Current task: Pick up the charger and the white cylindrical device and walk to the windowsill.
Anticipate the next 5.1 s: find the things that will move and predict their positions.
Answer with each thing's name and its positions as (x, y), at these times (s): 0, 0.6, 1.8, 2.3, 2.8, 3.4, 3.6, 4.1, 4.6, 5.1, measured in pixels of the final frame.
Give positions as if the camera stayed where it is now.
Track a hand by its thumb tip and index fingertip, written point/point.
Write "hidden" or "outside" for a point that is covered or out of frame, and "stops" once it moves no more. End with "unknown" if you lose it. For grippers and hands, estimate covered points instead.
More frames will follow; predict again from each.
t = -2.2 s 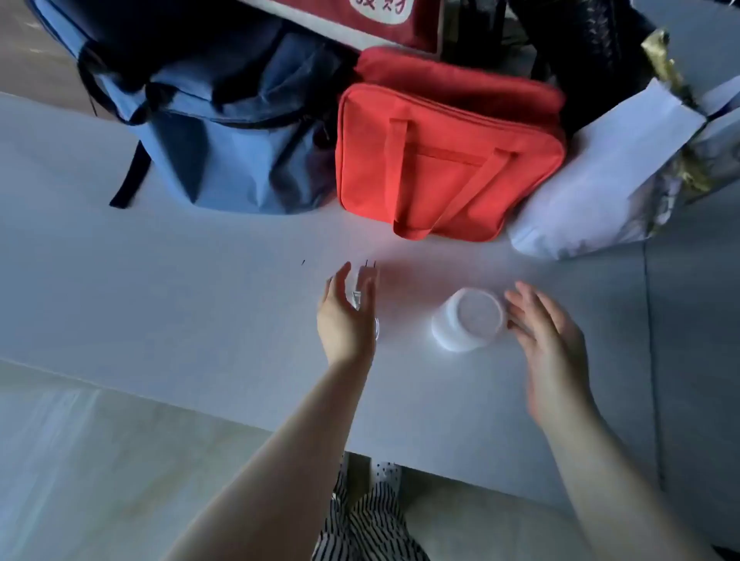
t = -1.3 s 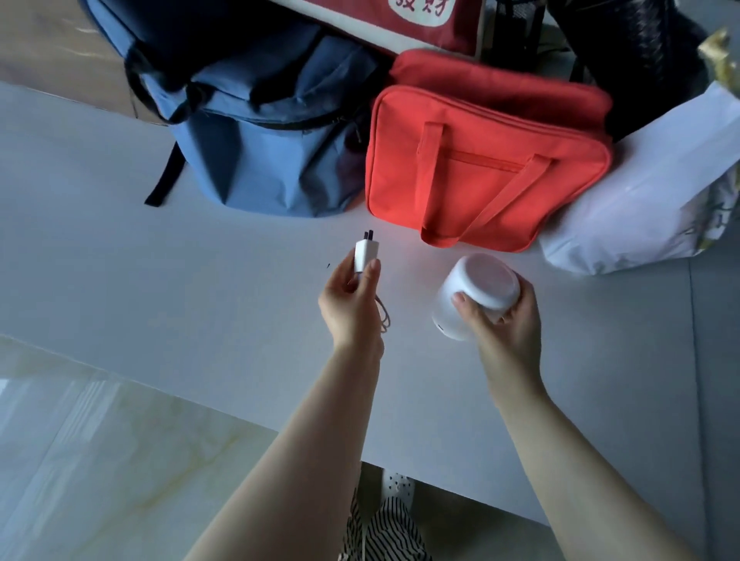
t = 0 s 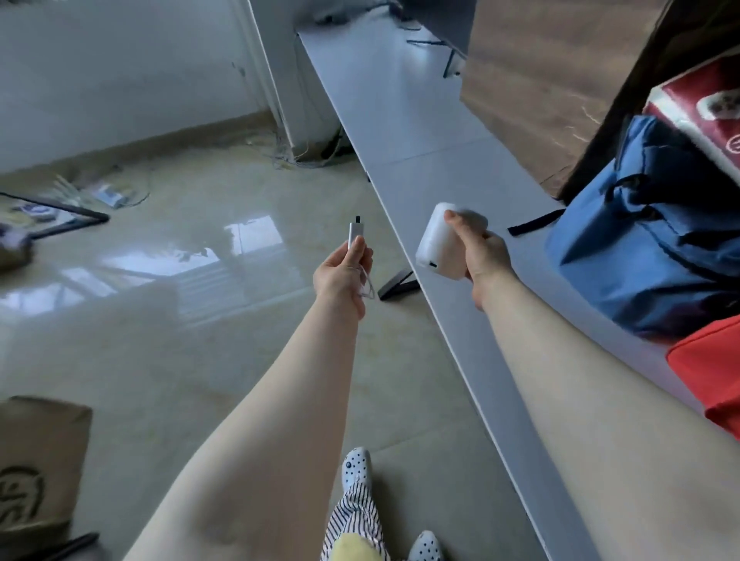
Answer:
white charger with cable: (356, 236) (251, 179) (215, 101) (195, 89) (156, 49) (149, 23) (143, 17) (122, 6) outside outside
white cylindrical device: (449, 241) (321, 169) (260, 91) (237, 84) (199, 42) (187, 21) (179, 15) (156, 5) outside outside
left hand: (363, 241)/(361, 243) (254, 180)/(258, 189) (220, 101)/(223, 111) (200, 91)/(202, 97) (162, 52)/(163, 56) (153, 26)/(154, 29) (146, 18)/(147, 23) (126, 9)/(126, 10) outside/(108, 6) outside
right hand: (448, 212)/(456, 227) (313, 143)/(331, 162) (253, 72)/(271, 88) (227, 67)/(246, 83) (187, 23)/(206, 43) (178, 5)/(194, 21) outside/(187, 16) outside/(164, 9) outside outside

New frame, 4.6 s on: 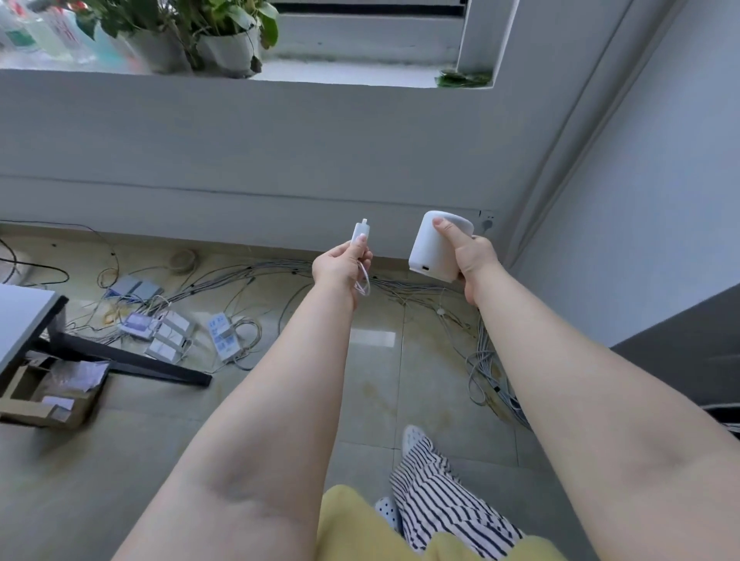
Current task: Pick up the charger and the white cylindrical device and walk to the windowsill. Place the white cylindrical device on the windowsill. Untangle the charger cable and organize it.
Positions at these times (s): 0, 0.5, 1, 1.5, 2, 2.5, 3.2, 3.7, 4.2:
white charger with cable: (361, 235) (337, 136) (334, 77) (323, 41) (320, 40) (323, 40) (314, 22) stops
white cylindrical device: (439, 245) (396, 138) (384, 81) (368, 35) (359, 39) (360, 37) (358, 31) stops
left hand: (366, 239)/(364, 244) (341, 138)/(340, 146) (337, 77)/(334, 89) (325, 41)/(324, 53) (321, 38)/(323, 50) (324, 37)/(325, 50) (319, 26)/(321, 27) (323, 27)/(318, 26) (316, 28)/(323, 20)
right hand: (436, 216)/(446, 234) (390, 113)/(403, 136) (378, 59)/(390, 81) (360, 25)/(380, 34) (350, 41)/(374, 36) (353, 46)/(370, 33) (329, 34)/(327, 33) (316, 50)/(316, 49) (319, 36)/(318, 42)

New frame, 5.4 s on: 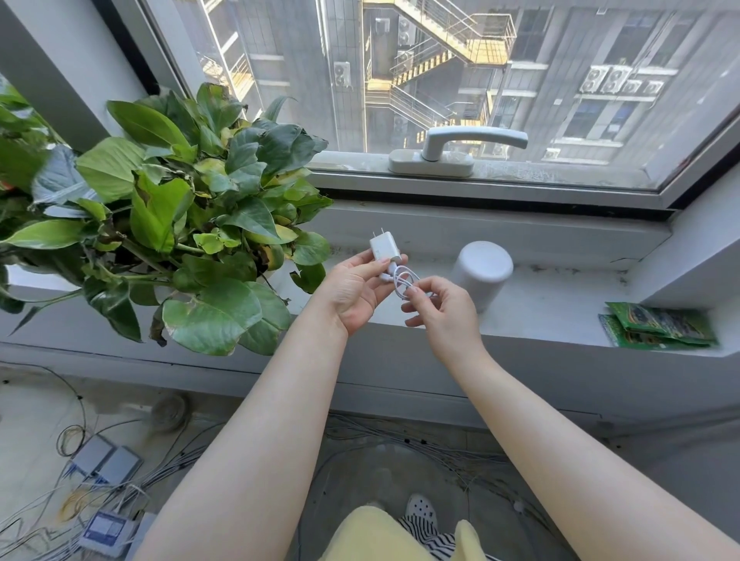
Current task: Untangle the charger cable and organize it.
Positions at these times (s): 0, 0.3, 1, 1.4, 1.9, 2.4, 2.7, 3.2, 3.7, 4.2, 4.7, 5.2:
white charger with cable: (385, 250) (383, 250) (387, 256) (381, 258) (381, 261) (382, 263) (384, 259) (379, 260) (386, 258) (369, 252) (350, 242) (367, 241)
left hand: (391, 264)/(394, 251) (386, 264)/(390, 250) (391, 271)/(389, 252) (384, 272)/(385, 224) (415, 285)/(398, 235) (399, 287)/(398, 241) (398, 283)/(403, 241) (395, 279)/(398, 239) (404, 270)/(404, 233) (381, 254)/(385, 227) (360, 241)/(356, 216) (377, 238)/(372, 218)
right hand: (411, 289)/(406, 296) (431, 276)/(424, 279) (390, 309)/(388, 301) (391, 293)/(392, 299) (398, 289)/(398, 292) (414, 287)/(426, 284) (412, 285)/(413, 291) (425, 279)/(414, 288) (406, 294)/(407, 284) (416, 285)/(421, 289) (419, 303)/(423, 303) (390, 305)/(394, 292)

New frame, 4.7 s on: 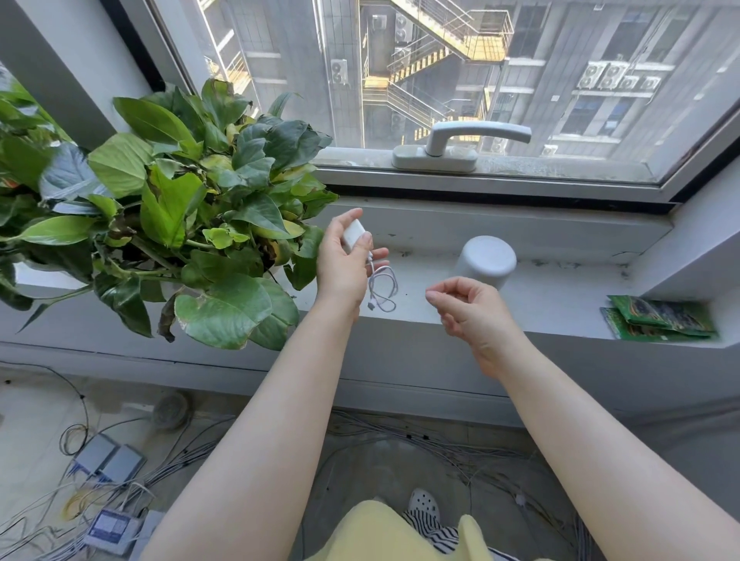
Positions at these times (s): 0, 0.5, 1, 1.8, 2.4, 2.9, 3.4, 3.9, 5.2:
white charger with cable: (355, 237) (373, 236) (374, 234) (370, 241) (383, 237) (394, 248) (382, 239) stops
left hand: (365, 236)/(361, 211) (382, 233)/(377, 213) (382, 229)/(378, 211) (380, 236)/(374, 216) (394, 235)/(392, 213) (427, 285)/(420, 224) (416, 262)/(401, 212) (401, 250)/(395, 202) (389, 253)/(376, 217)
right hand: (424, 297)/(428, 297) (396, 299)/(400, 286) (383, 293)/(395, 293) (390, 284)/(391, 285) (408, 280)/(414, 285) (428, 255)/(438, 257) (439, 275)/(458, 260) (447, 276)/(444, 257) (418, 273)/(414, 290)

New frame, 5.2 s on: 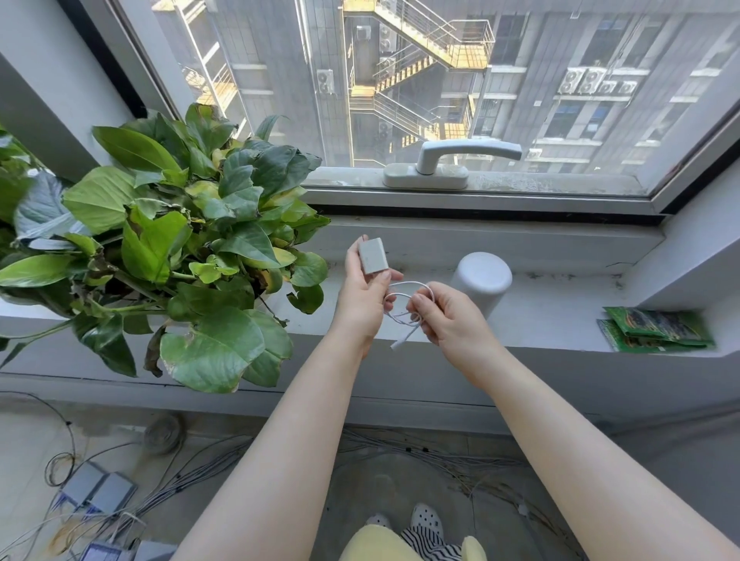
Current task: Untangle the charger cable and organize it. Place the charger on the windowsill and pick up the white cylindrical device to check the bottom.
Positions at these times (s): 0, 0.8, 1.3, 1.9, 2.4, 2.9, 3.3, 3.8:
white charger with cable: (373, 258) (344, 247) (319, 257) (377, 241) (381, 258) (388, 266) (386, 277) (387, 276)
left hand: (384, 274)/(369, 238) (358, 254)/(354, 238) (332, 268)/(323, 253) (391, 251)/(385, 232) (394, 274)/(408, 277) (388, 282)/(387, 275) (369, 288)/(370, 281) (383, 295)/(378, 285)
right hand: (414, 295)/(411, 313) (442, 286)/(439, 303) (516, 277)/(517, 286) (434, 275)/(416, 282) (424, 287)/(424, 289) (422, 292)/(417, 289) (429, 305)/(421, 295) (414, 302)/(417, 291)

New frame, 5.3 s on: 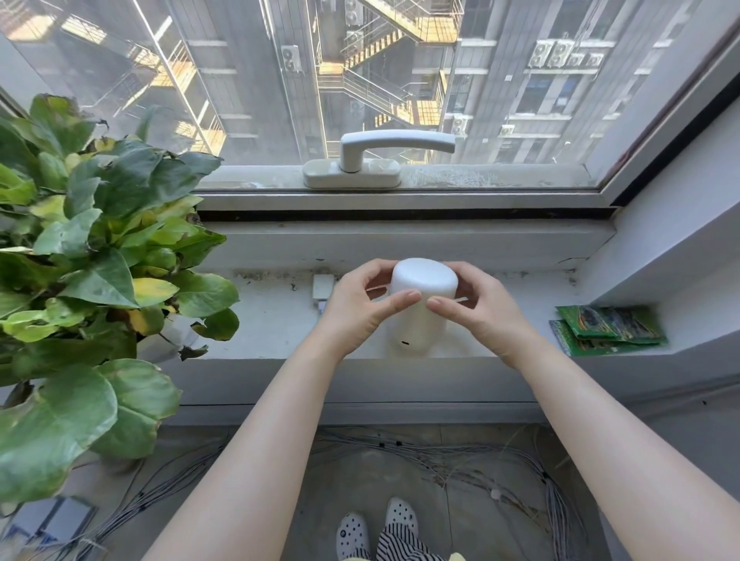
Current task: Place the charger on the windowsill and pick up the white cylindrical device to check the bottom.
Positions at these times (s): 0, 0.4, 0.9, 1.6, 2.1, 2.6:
white cylindrical device: (420, 304) (414, 311) (409, 305) (420, 287) (408, 297) (403, 292)
left hand: (422, 294)/(412, 271) (399, 264)/(401, 261) (397, 269)/(406, 291) (416, 285)/(404, 280) (406, 252)/(414, 267) (386, 279)/(388, 268)
right hand: (426, 301)/(426, 273) (430, 274)/(409, 298) (435, 285)/(406, 282) (440, 292)/(412, 292) (425, 273)/(412, 277) (425, 275)/(416, 285)

